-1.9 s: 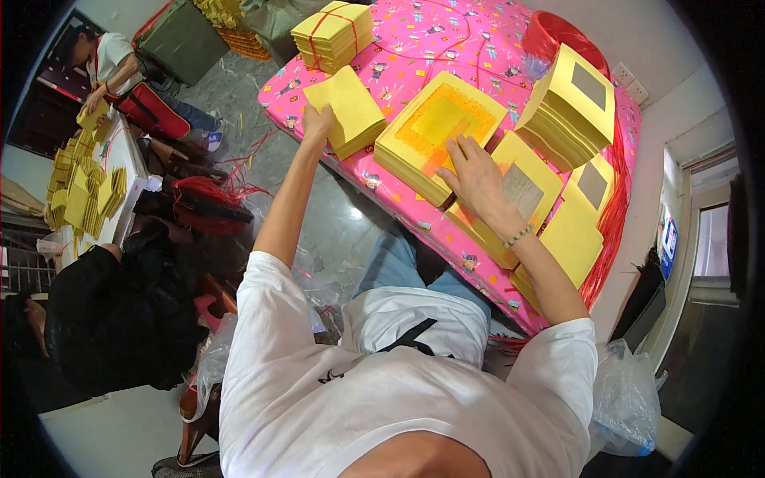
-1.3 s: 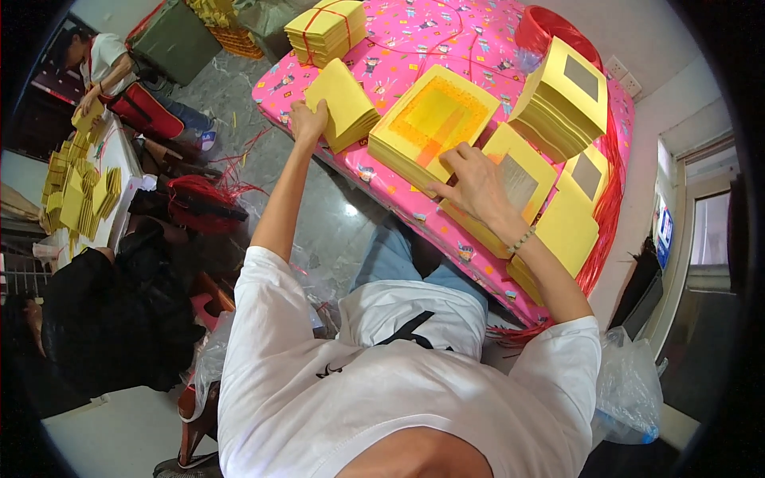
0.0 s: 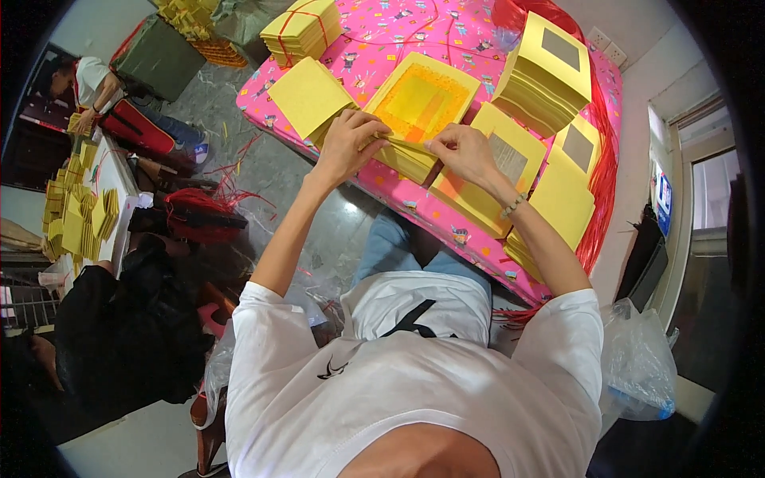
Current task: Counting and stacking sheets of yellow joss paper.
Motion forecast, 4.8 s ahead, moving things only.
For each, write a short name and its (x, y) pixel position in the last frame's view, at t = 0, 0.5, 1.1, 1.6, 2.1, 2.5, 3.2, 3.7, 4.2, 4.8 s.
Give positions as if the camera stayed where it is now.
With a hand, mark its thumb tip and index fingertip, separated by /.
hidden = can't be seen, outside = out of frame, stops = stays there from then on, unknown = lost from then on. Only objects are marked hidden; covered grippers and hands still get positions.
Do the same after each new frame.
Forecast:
bunch of yellow joss paper sheets: (421, 103) (421, 101) (422, 83) (433, 111) (428, 118) (430, 119) (434, 119) (426, 126) (419, 128) (414, 119)
left hand: (384, 143)/(385, 131) (387, 145)/(386, 130) (385, 100)/(392, 82) (405, 109)/(387, 81) (411, 99)/(420, 96) (417, 103)/(422, 96) (410, 113)/(410, 96) (401, 110)/(400, 89) (398, 107)/(402, 94) (394, 98)/(397, 87)
right hand: (429, 144)/(439, 148) (429, 142)/(437, 145) (449, 114)/(480, 80) (433, 137)/(436, 105) (441, 131)/(437, 112) (444, 133)/(438, 114) (436, 141)/(440, 109) (457, 103)/(444, 105) (454, 108)/(442, 116) (434, 128)/(429, 136)

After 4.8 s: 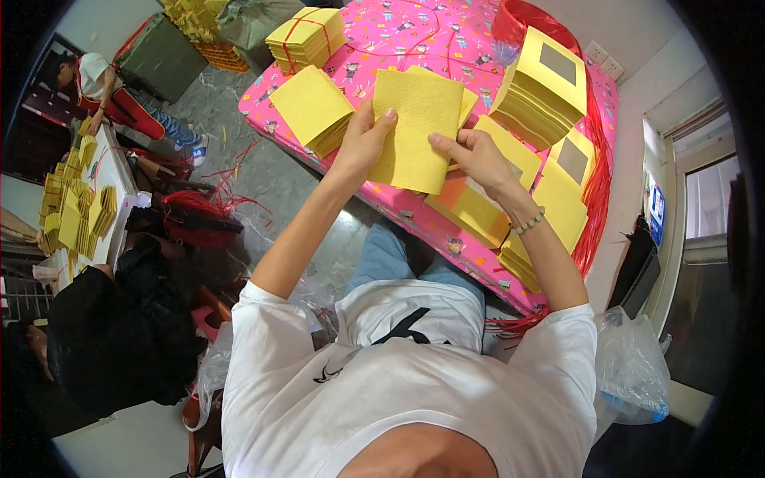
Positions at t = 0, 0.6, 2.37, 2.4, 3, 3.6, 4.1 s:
bunch of yellow joss paper sheets: (414, 130) (384, 114) (328, 103) (328, 103) (327, 107) (327, 104) (317, 101)
left hand: (395, 109)/(399, 98) (365, 103)/(365, 93) (315, 104)/(298, 107) (316, 105)/(296, 107) (352, 101)/(342, 81) (344, 97)/(326, 76) (387, 150)/(387, 130)
right hand: (433, 140)/(427, 147) (421, 157)/(415, 159) (435, 175)/(438, 144) (435, 176)/(438, 144) unknown

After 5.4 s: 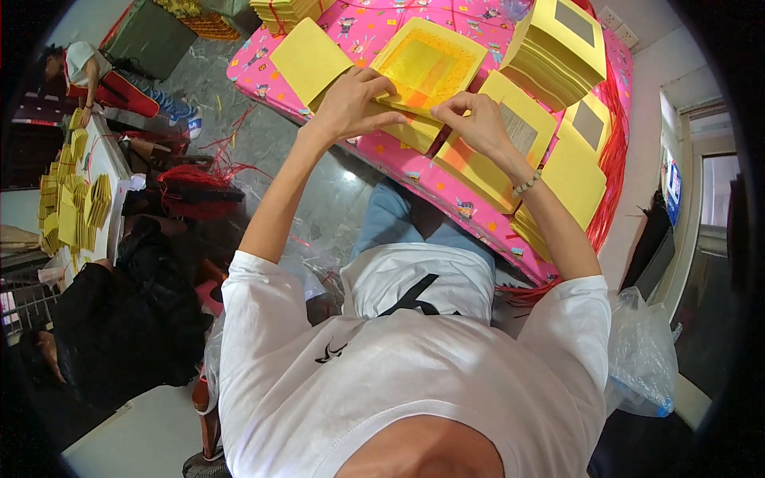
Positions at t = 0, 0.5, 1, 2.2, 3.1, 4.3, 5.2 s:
bunch of yellow joss paper sheets: (426, 68) (427, 46) (430, 78) (431, 89) (434, 96) (416, 119) (379, 120)
left hand: (396, 117)/(390, 94) (387, 73)/(393, 56) (409, 83)/(408, 60) (409, 67)/(418, 69) (416, 80)/(418, 64) (392, 100)/(395, 78) (353, 107)/(356, 90)
right hand: (436, 112)/(441, 113) (448, 89)/(481, 61) (438, 107)/(447, 63) (448, 101)/(443, 89) (446, 116)/(446, 82) (460, 86)/(447, 90) (411, 147)/(407, 143)

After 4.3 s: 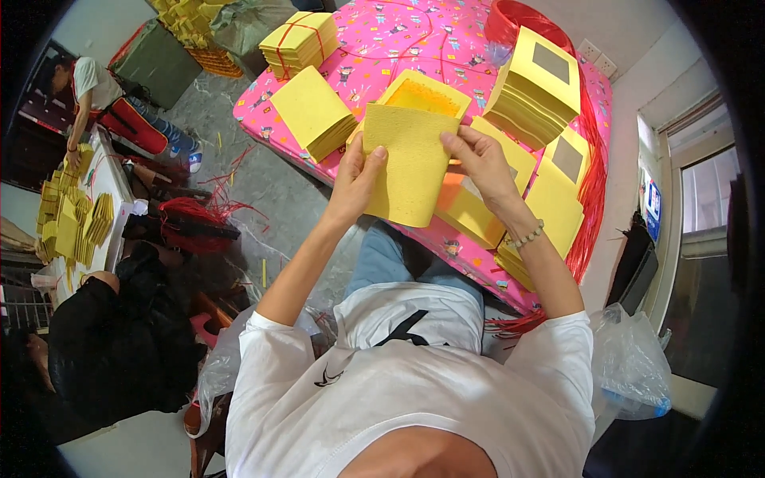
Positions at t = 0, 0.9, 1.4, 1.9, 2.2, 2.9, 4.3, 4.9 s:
bunch of yellow joss paper sheets: (406, 164) (374, 165) (336, 147) (307, 96) (308, 104) (319, 105) (308, 104) (308, 104)
bunch of yellow joss paper sheets: (421, 99) (421, 99) (421, 99) (421, 99) (421, 99) (421, 99) (410, 119) (410, 119)
left hand: (386, 147)/(389, 127) (352, 152)/(354, 137) (312, 143)/(311, 129) (289, 92)/(290, 89) (292, 104)/(294, 102) (309, 107)/(295, 108) (374, 156)/(374, 148) (374, 155)/(373, 149)
right hand: (445, 133)/(434, 138) (401, 190)/(398, 186) (391, 190)/(393, 182) (425, 170)/(430, 144) (423, 170)/(429, 143) (426, 170)/(431, 143) (422, 163)/(429, 165) (422, 163)/(429, 167)

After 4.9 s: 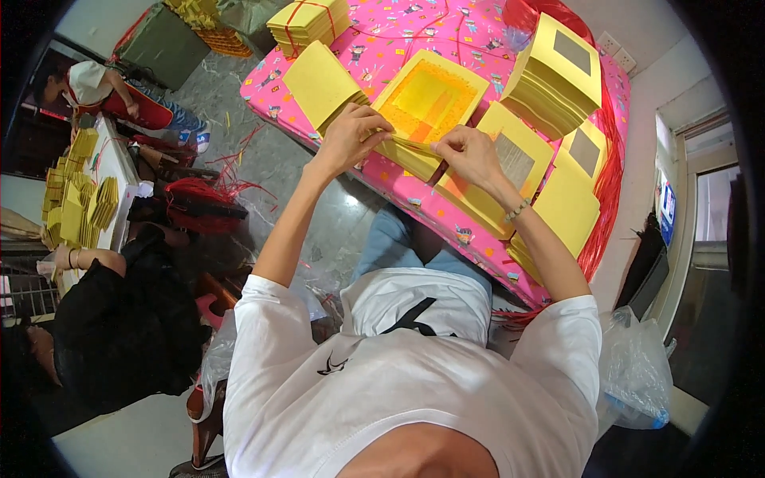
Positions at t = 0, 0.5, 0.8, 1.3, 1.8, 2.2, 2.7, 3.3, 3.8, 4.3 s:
bunch of yellow joss paper sheets: (428, 100) (433, 95) (433, 90) (430, 130) (438, 99) (432, 101) (441, 108) (446, 111) (447, 138) (435, 164)
left hand: (387, 137)/(386, 130) (396, 136)/(401, 119) (389, 115)/(399, 103) (406, 142)/(419, 128) (413, 109)/(407, 77) (410, 111)/(409, 98) (424, 103)/(427, 89) (433, 102)/(432, 81) (425, 134)/(422, 111) (414, 155)/(414, 132)
right hand: (436, 147)/(444, 150) (438, 140)/(446, 139) (449, 124)/(481, 92) (434, 171)/(449, 115) (438, 131)/(456, 88) (433, 129)/(445, 95) (449, 120)/(448, 101) (451, 125)/(452, 98) (483, 119)/(470, 109) (481, 142)/(466, 139)

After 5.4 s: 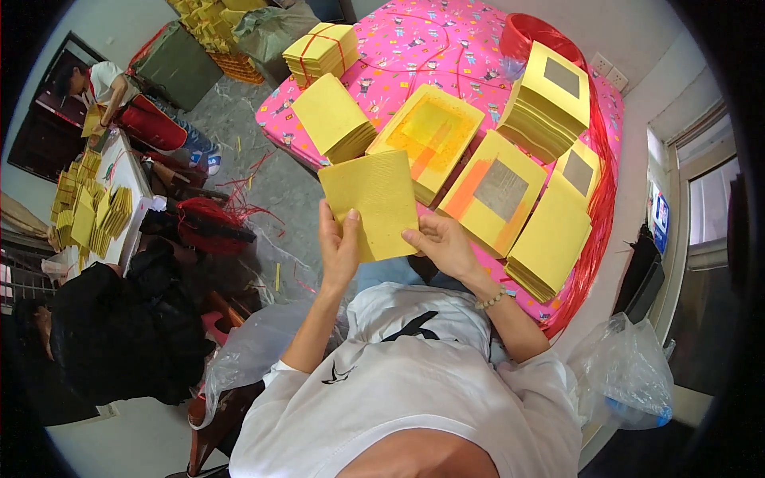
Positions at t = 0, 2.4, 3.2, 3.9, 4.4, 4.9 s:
bunch of yellow joss paper sheets: (371, 206) (324, 113) stops
left hand: (359, 210)/(355, 199) (414, 279)/(412, 277) (394, 285)/(393, 284) (391, 259)/(391, 254) (443, 230)/(452, 228) (312, 141)/(311, 132)
right hand: (406, 230)/(403, 232) (477, 122)/(478, 114) (487, 101)/(488, 94) (543, 36)/(547, 24) (589, 222)/(590, 216) (410, 98)/(419, 94)

